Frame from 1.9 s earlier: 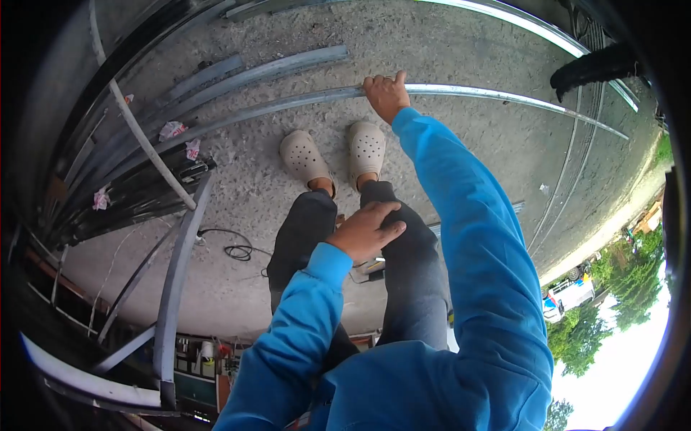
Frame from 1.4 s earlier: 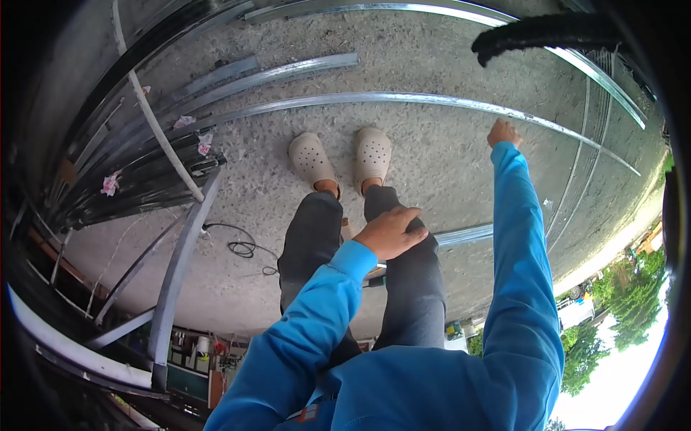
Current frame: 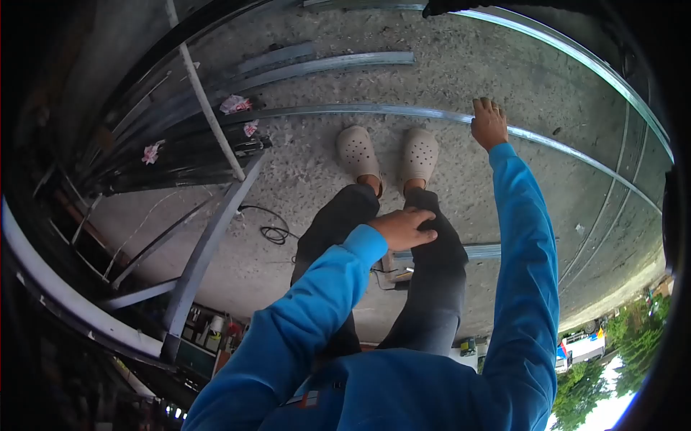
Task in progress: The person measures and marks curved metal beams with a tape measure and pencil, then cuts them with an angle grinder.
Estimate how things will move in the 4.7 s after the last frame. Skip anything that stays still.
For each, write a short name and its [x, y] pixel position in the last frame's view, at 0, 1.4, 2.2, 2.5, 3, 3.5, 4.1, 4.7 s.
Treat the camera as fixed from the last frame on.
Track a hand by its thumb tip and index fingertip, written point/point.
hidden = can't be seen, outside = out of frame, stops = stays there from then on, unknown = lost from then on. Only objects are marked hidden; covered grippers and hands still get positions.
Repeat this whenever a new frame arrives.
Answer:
long silver metal beam: [437, 114] [473, 134] [511, 371] [495, 397] [285, 388] [219, 346] [224, 404] [247, 401]
left hand: [436, 235]/[431, 216] [422, 245]/[424, 224] [370, 370]/[374, 366] [350, 365]/[355, 359] [266, 371]/[269, 365] [203, 374]/[202, 366] [187, 375]/[181, 372] [211, 359]/[208, 353]
right hand: [481, 116]/[480, 105] [418, 118]/[418, 111] [508, 312]/[511, 292] [508, 384]/[527, 374] [304, 381]/[307, 376] [238, 340]/[233, 331] [202, 357]/[201, 354] [230, 376]/[232, 377]

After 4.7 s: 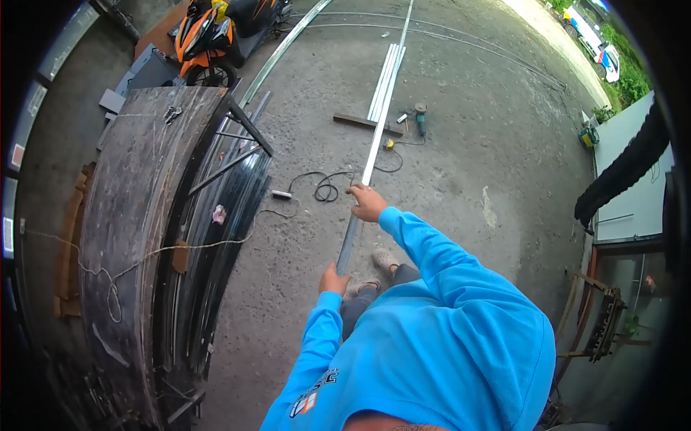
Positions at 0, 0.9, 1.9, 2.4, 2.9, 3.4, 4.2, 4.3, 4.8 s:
long silver metal beam: [375, 151] [356, 236] [366, 280] [351, 305] [349, 249] [357, 255] [332, 219] stops
left hand: [348, 280]/[332, 269] [284, 367]/[273, 359] [318, 408]/[312, 406] [323, 332]/[308, 329] [329, 286]/[322, 285] [319, 348]/[310, 348] [369, 343]/[370, 344] [367, 341]/[368, 342] [368, 303]/[363, 306]
right hand: [355, 208]/[347, 192] [334, 249]/[337, 257] [366, 191]/[370, 198] [342, 249]/[343, 252] [320, 317]/[323, 318] [345, 232]/[349, 234] [360, 279]/[363, 278] [380, 265]/[383, 265] [442, 237]/[443, 237]

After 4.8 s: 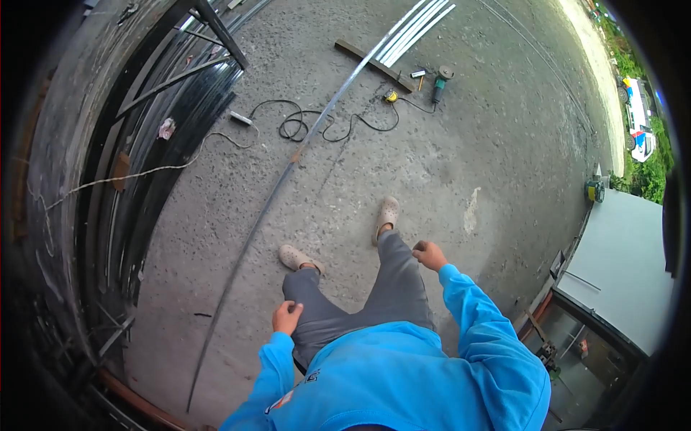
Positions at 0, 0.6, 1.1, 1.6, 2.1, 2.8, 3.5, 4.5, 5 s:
long silver metal beam: [295, 161] [295, 161] [295, 161] [295, 161] [295, 161] [295, 161] [319, 107] [314, 145] [348, 101]
bundle of short silver metal beams: [416, 30] [416, 30] [416, 30] [416, 30] [410, 35] [427, 38] [438, 43] stops
left hand: [297, 303]/[290, 301] [417, 215]/[405, 215] [426, 139]/[417, 144] [408, 82]/[393, 72] [398, 60]/[389, 45] [409, 62]/[403, 51] [347, 92]/[338, 81] [332, 129]/[326, 124] [355, 100]/[352, 91]
right hand: [413, 252]/[414, 251] [451, 236]/[448, 234] [511, 170]/[509, 176] [450, 83]/[444, 80] [410, 50]/[397, 35] [420, 54]/[413, 42] [412, 75]/[409, 73] [420, 85]/[417, 84] [418, 83]/[417, 82]

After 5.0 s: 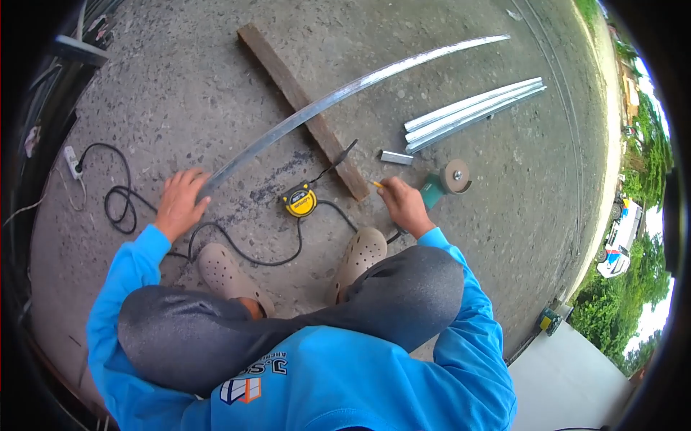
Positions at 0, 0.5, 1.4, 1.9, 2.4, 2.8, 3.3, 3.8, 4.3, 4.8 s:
long silver metal beam: [189, 200] [126, 274] stops
yellow pencil: [383, 189] [332, 197] [305, 194] [493, 106] [383, 107] [391, 96] [395, 97] [397, 95] [401, 96] [344, 96]
yellow and black tape measure: [300, 200] [302, 201] [278, 217] [191, 250] [213, 221] [170, 256] [170, 250] [174, 249] [166, 241] [162, 233]
left hand: [205, 201]/[206, 176] [300, 221]/[306, 173] [286, 240]/[284, 188] [206, 247]/[210, 230] [225, 208]/[228, 200] [173, 252]/[177, 242] [176, 241]/[177, 234] [181, 234]/[181, 234] [174, 227]/[171, 227] [173, 219]/[170, 220]
right hand: [379, 194]/[381, 187] [319, 206]/[316, 195] [284, 218]/[290, 200] [502, 71]/[492, 76] [376, 82]/[371, 92] [388, 71]/[384, 80] [389, 74]/[386, 82] [394, 72]/[390, 80] [391, 70]/[382, 84] [345, 69]/[327, 84]

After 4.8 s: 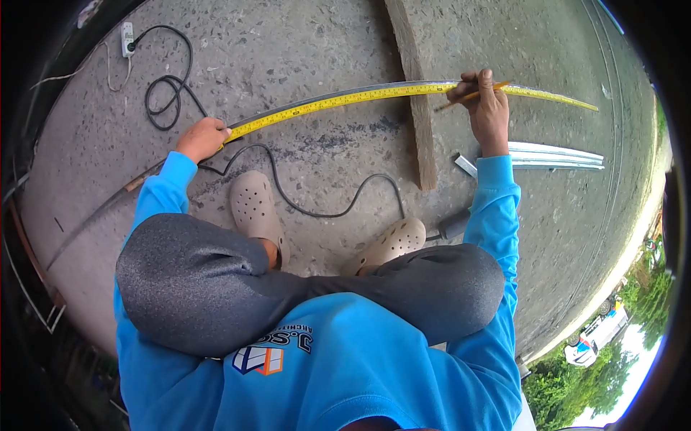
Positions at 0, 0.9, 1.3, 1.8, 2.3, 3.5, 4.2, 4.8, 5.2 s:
yellow pencil: [473, 95] [399, 91] [383, 94] [384, 98] [380, 95] [463, 93] [407, 152] [405, 106] [390, 124]
yellow and black tape measure: [216, 140] [209, 142] [192, 152] [176, 153] [190, 148] [190, 151] [308, 154] [308, 170] [308, 170]
left hand: [227, 130]/[221, 130] [224, 133]/[216, 134] [207, 139]/[198, 141] [203, 142]/[192, 144] [211, 136]/[194, 140] [212, 146]/[207, 138] [339, 169]/[323, 136] [318, 122]/[307, 103] [319, 121]/[301, 112]
right hand: [489, 73]/[460, 74] [366, 78]/[358, 82] [358, 91]/[357, 90] [358, 93]/[357, 91] [355, 94]/[360, 93] [435, 81]/[435, 78] [387, 149]/[394, 141] [387, 100]/[386, 85] [367, 119]/[370, 112]

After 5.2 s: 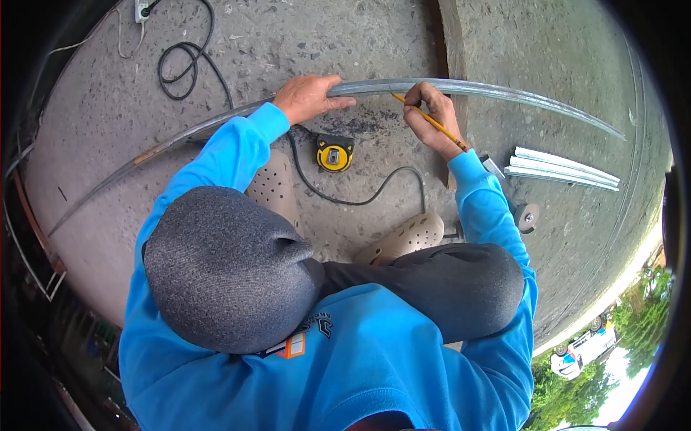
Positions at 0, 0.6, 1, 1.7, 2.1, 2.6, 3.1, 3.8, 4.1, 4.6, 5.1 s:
long silver metal beam: [160, 148] [164, 147] [164, 148] [164, 158] [169, 156] [170, 156] [170, 158] [261, 117] [374, 109] [403, 110] [441, 121]
yellow pencil: [431, 121] [430, 119] [435, 114] [442, 99] [438, 93] [437, 92] [457, 84] [406, 206] [394, 207] stops
green and black angle grinder: [510, 221] [510, 221] [510, 221] [510, 221] [510, 221] [510, 221] [510, 221] [510, 221] [512, 226] [503, 219] [595, 223]
left hand: [353, 105]/[333, 92] [352, 105]/[336, 93] [353, 105]/[335, 92] [345, 112]/[336, 98] [345, 111]/[333, 101] [345, 110]/[333, 100] [347, 113]/[336, 95] [404, 89]/[411, 73] [428, 108]/[433, 97] [435, 112]/[432, 101] [429, 111]/[428, 99]
right hand: [408, 111]/[412, 104] [408, 109]/[413, 105] [412, 99]/[417, 95] [412, 95]/[414, 96] [408, 91]/[413, 93] [407, 91]/[411, 92] [425, 86]/[428, 94] [407, 228]/[413, 221] [487, 224]/[490, 227] [493, 210]/[495, 210] [594, 226]/[592, 202]

